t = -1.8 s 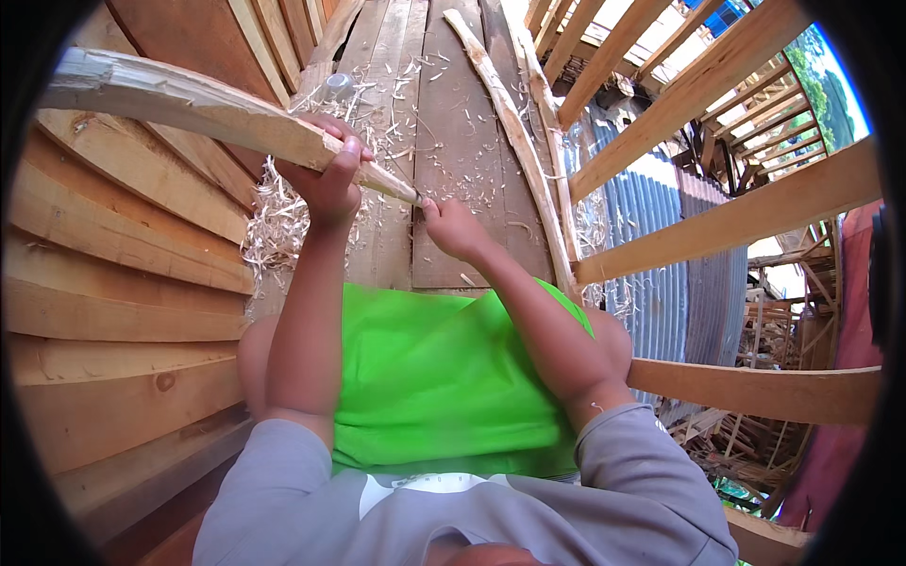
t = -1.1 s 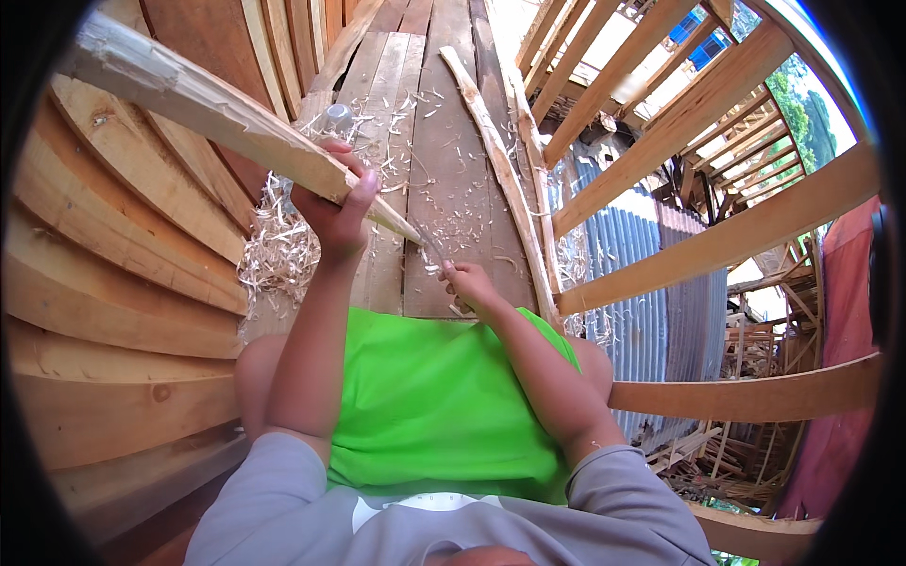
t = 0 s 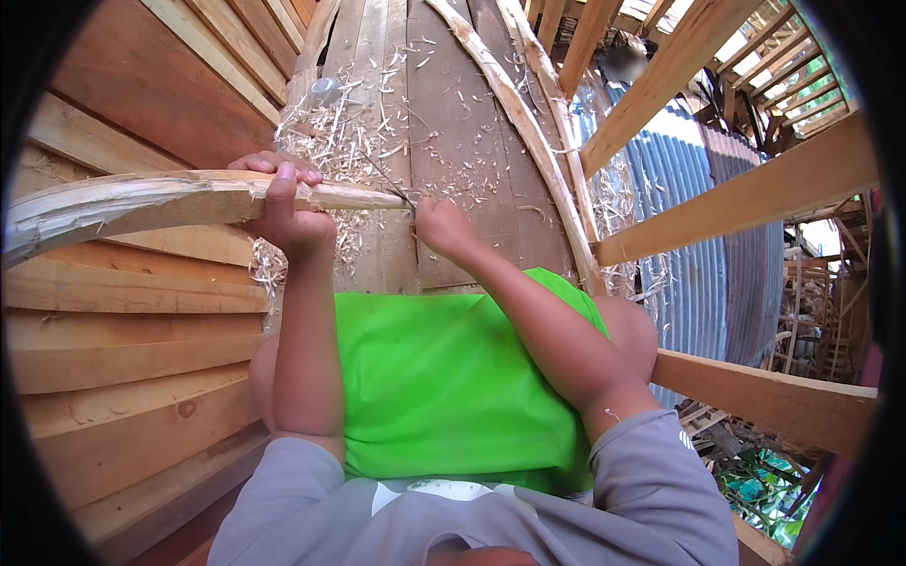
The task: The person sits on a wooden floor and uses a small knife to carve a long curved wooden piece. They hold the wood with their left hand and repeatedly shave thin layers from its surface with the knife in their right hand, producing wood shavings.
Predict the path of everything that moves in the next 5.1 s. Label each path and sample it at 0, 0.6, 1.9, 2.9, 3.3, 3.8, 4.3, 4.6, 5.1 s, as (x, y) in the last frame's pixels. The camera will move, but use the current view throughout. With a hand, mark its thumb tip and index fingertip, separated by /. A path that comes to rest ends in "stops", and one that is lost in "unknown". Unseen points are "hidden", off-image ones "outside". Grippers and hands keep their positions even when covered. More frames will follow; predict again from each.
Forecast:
long curved carved wooden piece: (234, 195) (233, 191) (239, 171) (241, 169) (242, 169) (233, 183) (238, 162) (237, 168) (237, 171)
small carving knife: (399, 191) (397, 189) (387, 177) (409, 179) (406, 175) (391, 181) (401, 175) (397, 183) (385, 185)
left hand: (288, 165)/(264, 162) (287, 161)/(259, 162) (280, 141)/(270, 152) (287, 141)/(278, 151) (288, 147)/(280, 156) (285, 156)/(273, 162) (285, 137)/(258, 150) (278, 137)/(246, 153) (280, 136)/(249, 148)

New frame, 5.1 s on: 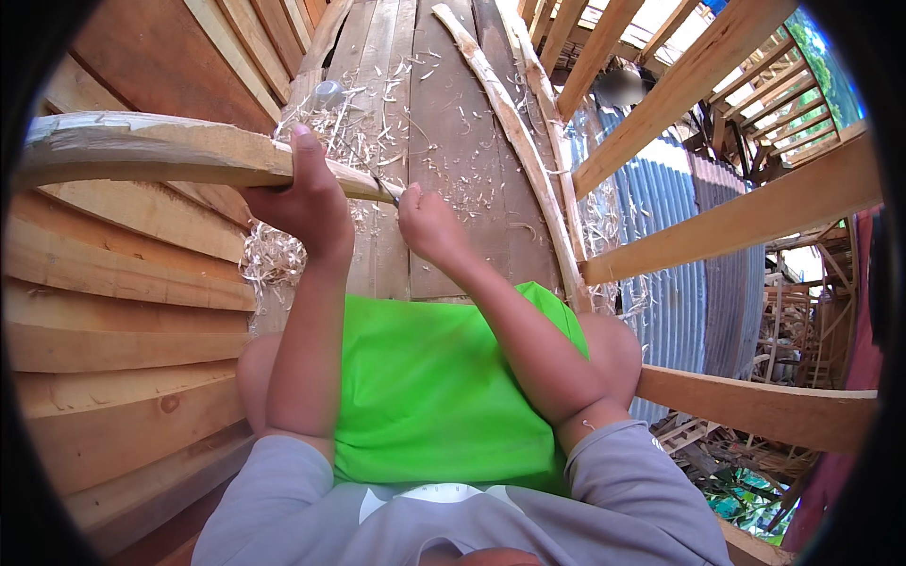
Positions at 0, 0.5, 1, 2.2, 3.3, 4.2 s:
long curved carved wooden piece: (251, 157) (260, 146) (261, 151) (262, 151) (261, 150) (268, 144)
small carving knife: (388, 191) (413, 182) (438, 210) (415, 187) (422, 196) (445, 211)
left hand: (301, 127)/(265, 136) (314, 122)/(272, 130) (316, 122)/(276, 133) (309, 121)/(271, 131) (306, 125)/(273, 135) (318, 118)/(288, 128)
right hand: (418, 193)/(417, 218) (432, 189)/(431, 217) (445, 201)/(453, 224) (437, 190)/(434, 216) (438, 192)/(438, 216) (454, 199)/(457, 223)

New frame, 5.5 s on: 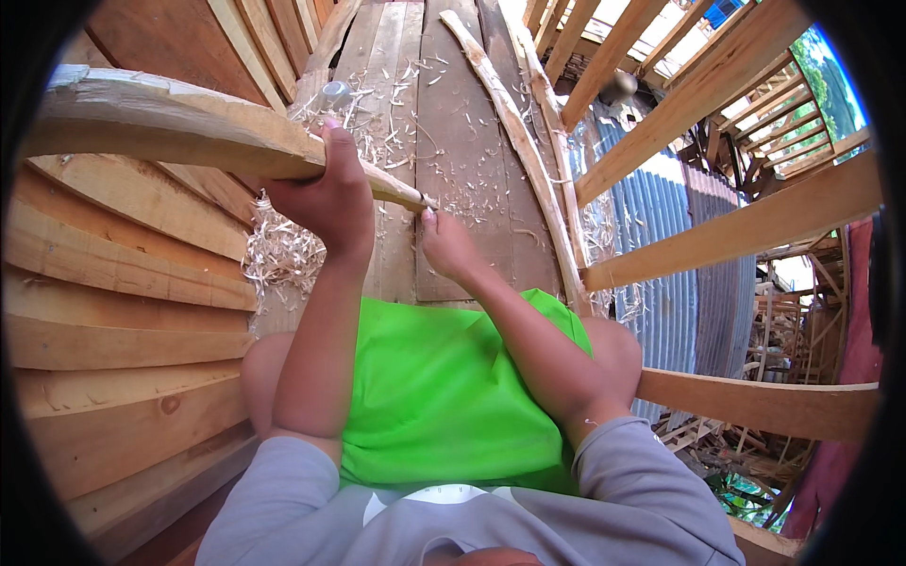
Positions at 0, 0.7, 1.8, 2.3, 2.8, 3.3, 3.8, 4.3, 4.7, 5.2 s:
long curved carved wooden piece: (275, 144) (282, 147) (283, 160) (279, 161) (267, 162) (266, 163) (279, 157) stops
small carving knife: (426, 204) (439, 209) (433, 211) (398, 182) (424, 209) (385, 197) (425, 208) (418, 195) (432, 211) (435, 217)
left hand: (330, 123)/(303, 130) (329, 121)/(283, 129) (341, 150)/(318, 147) (337, 150)/(324, 158) (330, 149)/(307, 147) (329, 149)/(314, 152) (339, 150)/(311, 141) (333, 147)/(319, 151) stops
right hand: (426, 211)/(431, 229) (439, 215)/(439, 238) (437, 219)/(450, 248) (409, 203)/(422, 234) (418, 215)/(429, 241) (402, 204)/(412, 231) (421, 211)/(427, 242) (431, 220)/(437, 252) (439, 220)/(450, 252) (436, 221)/(442, 248)

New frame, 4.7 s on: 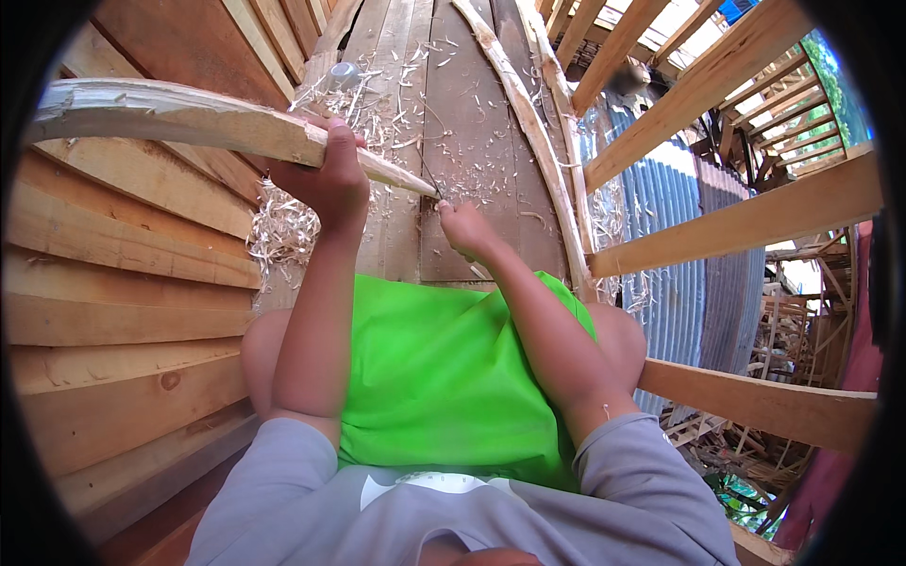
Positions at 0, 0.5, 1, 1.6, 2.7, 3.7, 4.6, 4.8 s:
small carving knife: (436, 190) (439, 196) (421, 182) (425, 172) (442, 194) (416, 174) (422, 177) (443, 194)
left hand: (337, 122)/(323, 124) (336, 121)/(323, 125) (334, 118)/(318, 119) (331, 108)/(289, 112) (333, 105)/(300, 110) (323, 106)/(274, 112) (323, 108)/(277, 115) (334, 103)/(300, 109)
right hand: (443, 198)/(453, 231) (440, 199)/(446, 227) (428, 186)/(440, 217) (429, 185)/(436, 216) (445, 193)/(453, 225) (424, 183)/(433, 216) (425, 188)/(429, 211) (445, 193)/(452, 220)

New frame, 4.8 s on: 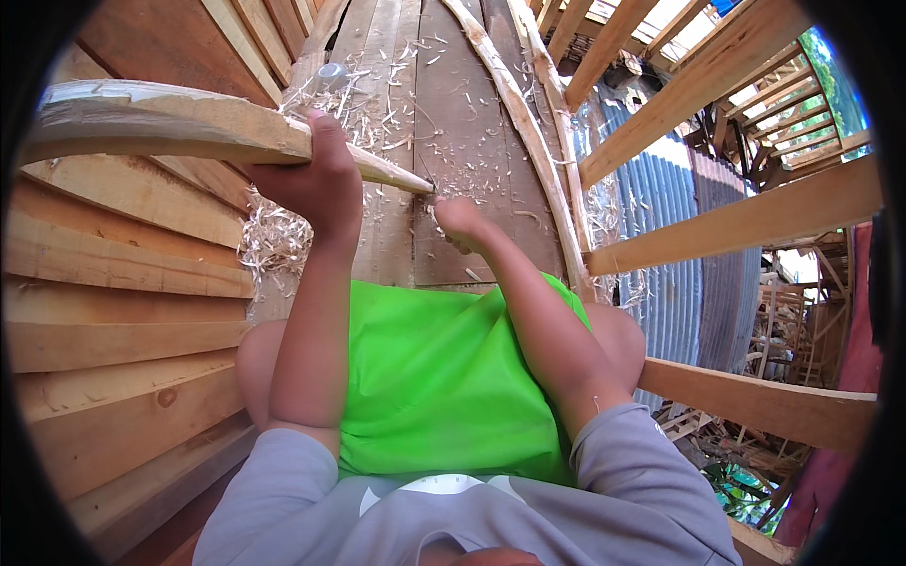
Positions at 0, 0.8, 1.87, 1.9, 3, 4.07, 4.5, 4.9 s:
small carving knife: (433, 198) (433, 199) (385, 171) (376, 155) (403, 162) (409, 164) (429, 190) (408, 158)
left hand: (314, 114)/(280, 121) (318, 113)/(264, 121) (308, 113)/(266, 121) (307, 114)/(265, 121) (310, 112)/(259, 121) (317, 101)/(270, 113) stops
right hand: (435, 197)/(443, 224) (435, 204)/(442, 222) (401, 182)/(409, 206) (397, 181)/(407, 205) (415, 186)/(418, 209) (416, 182)/(419, 207) (429, 193)/(433, 211) (416, 186)/(419, 208)

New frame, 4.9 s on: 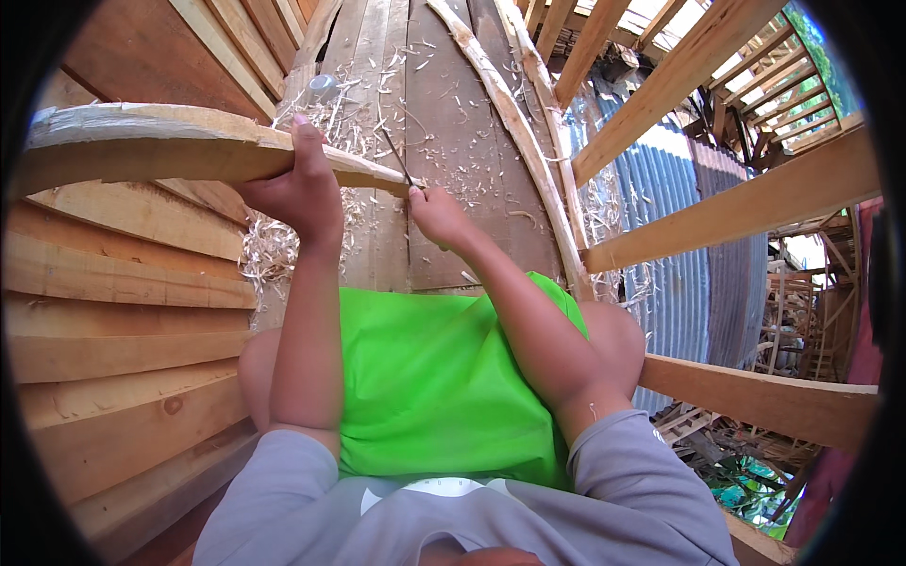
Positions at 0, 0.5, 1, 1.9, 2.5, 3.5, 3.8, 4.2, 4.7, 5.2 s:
long curved carved wooden piece: (251, 150) (244, 168) (253, 154) (213, 179) (239, 169) (241, 149) (235, 160) (239, 153) (245, 160) (244, 168)
small carving knife: (402, 164) (389, 190) (387, 168) (402, 210) (397, 197) (408, 187) (386, 193) (399, 191) (418, 201) (392, 184)
left hand: (301, 119)/(256, 128) (299, 143)/(285, 148) (316, 140)/(292, 150) (293, 167)/(261, 158) (308, 150)/(288, 149) (311, 144)/(301, 146) (296, 143)/(281, 151) (302, 153)/(282, 154) (307, 145)/(291, 148) (304, 149)/(297, 157)
right hand: (411, 192)/(416, 213) (401, 199)/(410, 212) (401, 194)/(409, 215) (414, 206)/(406, 240) (414, 195)/(409, 221) (422, 191)/(420, 219) (401, 192)/(405, 221) (413, 190)/(416, 218) (433, 206)/(429, 232) (411, 190)/(413, 220)

